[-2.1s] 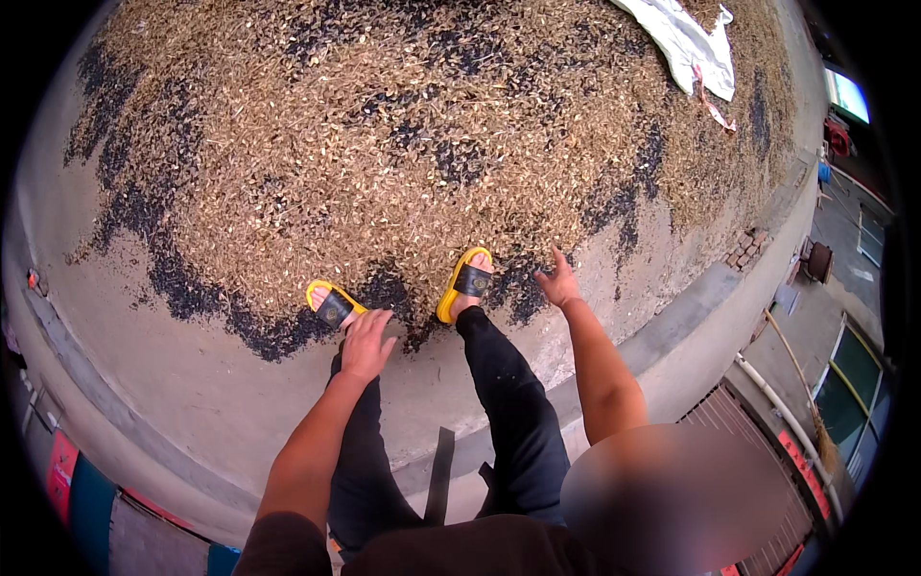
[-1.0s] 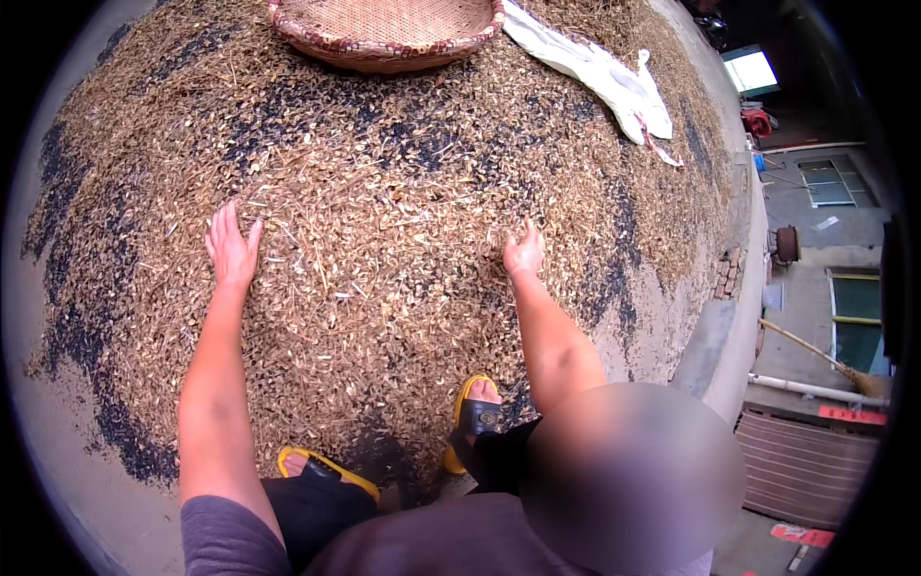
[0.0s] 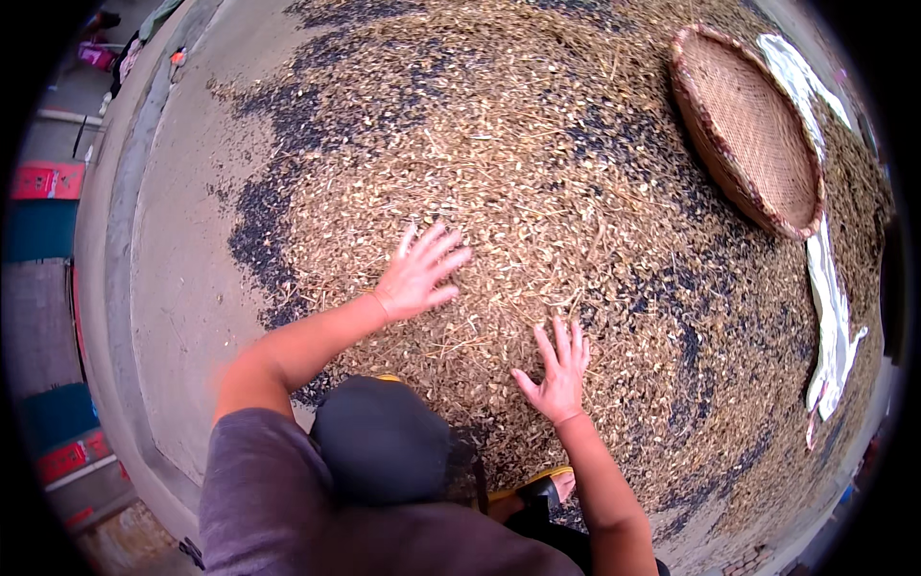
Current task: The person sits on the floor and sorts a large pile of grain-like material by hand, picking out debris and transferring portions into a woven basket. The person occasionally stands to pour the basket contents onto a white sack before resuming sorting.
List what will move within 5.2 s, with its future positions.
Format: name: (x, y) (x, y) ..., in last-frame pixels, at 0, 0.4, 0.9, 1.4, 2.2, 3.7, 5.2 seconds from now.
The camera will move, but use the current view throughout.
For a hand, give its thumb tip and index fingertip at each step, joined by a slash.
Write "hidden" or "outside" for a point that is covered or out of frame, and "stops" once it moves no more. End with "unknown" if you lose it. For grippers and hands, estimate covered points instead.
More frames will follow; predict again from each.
handful of dried bean husks: hidden hidden hidden hidden (506, 260) (470, 321) (475, 314)
left hand: (455, 290)/(466, 250) (400, 191)/(386, 172) (365, 340)/(339, 306) (492, 237)/(507, 200) (492, 308)/(505, 280) (441, 314)/(438, 284) (442, 339)/(463, 338)
right hand: (516, 372)/(537, 327) (527, 397)/(559, 333) (486, 420)/(453, 383) (560, 285)/(554, 235) (499, 281)/(517, 245) (516, 371)/(516, 298) (509, 345)/(483, 310)

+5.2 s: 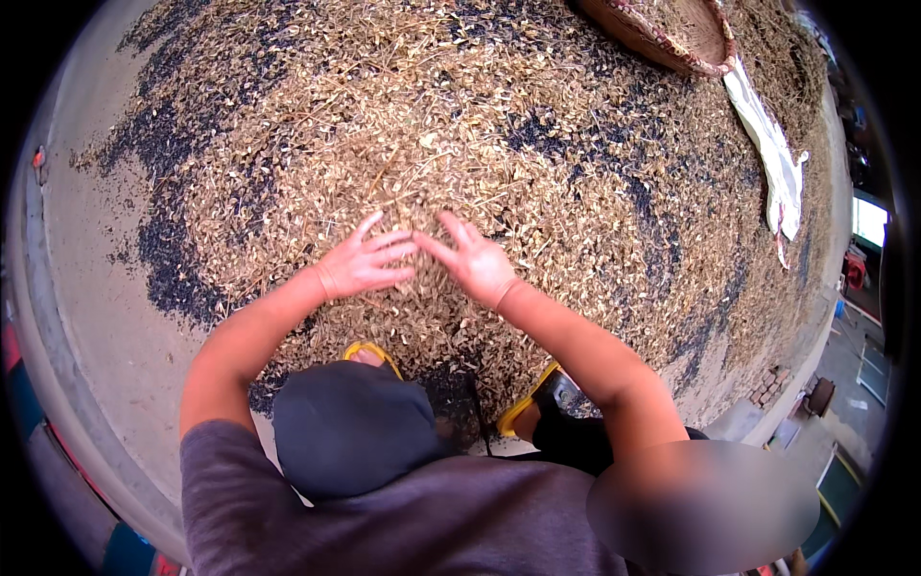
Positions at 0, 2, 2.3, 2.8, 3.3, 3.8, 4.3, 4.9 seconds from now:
handful of dried bean husks: hidden hidden hidden hidden (407, 206) (397, 207) (435, 173) hidden
left hand: (391, 282)/(412, 271) (566, 29)/outside (407, 363)/(432, 348) (409, 175)/(412, 141) (361, 201)/(352, 176) (375, 192)/(362, 171) (431, 136)/(425, 123) (450, 243)/(467, 210)
right hand: (460, 258)/(420, 234) (639, 87)/(686, 64) (505, 355)/(483, 301) (471, 169)/(477, 129) (449, 233)/(463, 171) (422, 249)/(420, 167) (425, 210)/(451, 124) (553, 239)/(574, 184)

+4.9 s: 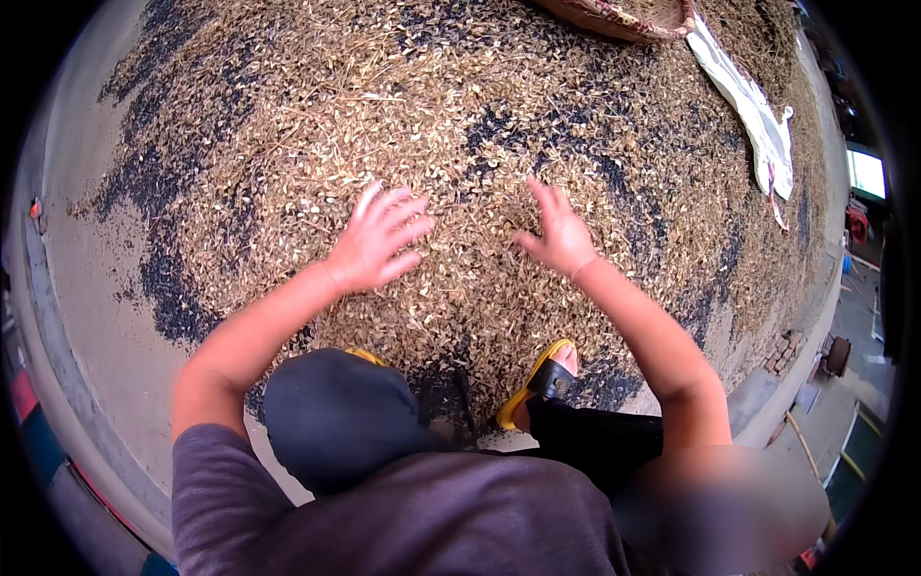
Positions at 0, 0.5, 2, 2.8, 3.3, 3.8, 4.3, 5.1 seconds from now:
handful of dried bean husks: hidden hidden hidden hidden hidden hidden (368, 109) (408, 116)
left hand: (418, 246)/(430, 213) (401, 221)/(406, 201) (316, 179)/(282, 163) (364, 142)/(331, 139) (403, 108)/(375, 95) (293, 149)/(250, 161) (376, 115)/(347, 113) (405, 120)/(390, 104)
right hand: (522, 229)/(537, 171) (443, 205)/(444, 160) (471, 223)/(445, 219) (435, 184)/(405, 154) (510, 111)/(507, 63) (347, 35)/(338, 5) (390, 127)/(363, 107) (427, 142)/(400, 108)

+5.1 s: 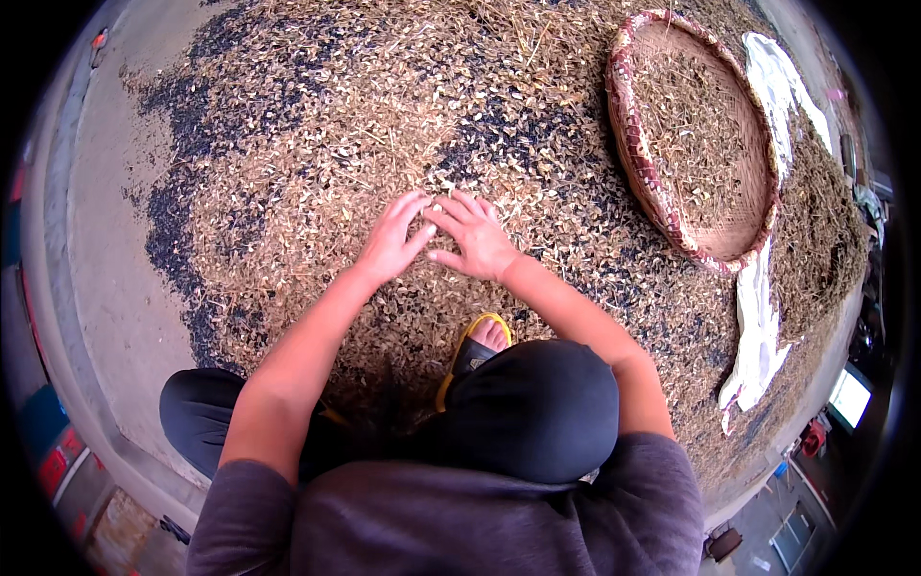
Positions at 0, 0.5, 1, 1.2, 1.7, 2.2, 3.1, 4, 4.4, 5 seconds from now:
handful of dried bean husks: (432, 219) (439, 236) (509, 223) (700, 182) hidden hidden hidden hidden hidden hidden
handful of dried bean husks: hidden hidden hidden hidden hidden (453, 233) (459, 203) hidden hidden hidden
left hand: (427, 223)/(424, 194) (420, 230)/(413, 207) (512, 194)/(511, 183) (695, 142)/(689, 109) (406, 319)/(389, 247) (443, 255)/(449, 204) (455, 190)/(451, 175) (432, 248)/(429, 196) (450, 272)/(473, 218) (472, 263)/(470, 193)
right hand: (433, 255)/(430, 207) (463, 289)/(466, 215) (499, 254)/(529, 191) (668, 192)/(728, 180) (480, 323)/(502, 261) (455, 260)/(464, 208) (450, 235)/(475, 169) (605, 279)/(638, 256) (633, 281)/(664, 268) (515, 274)/(554, 224)

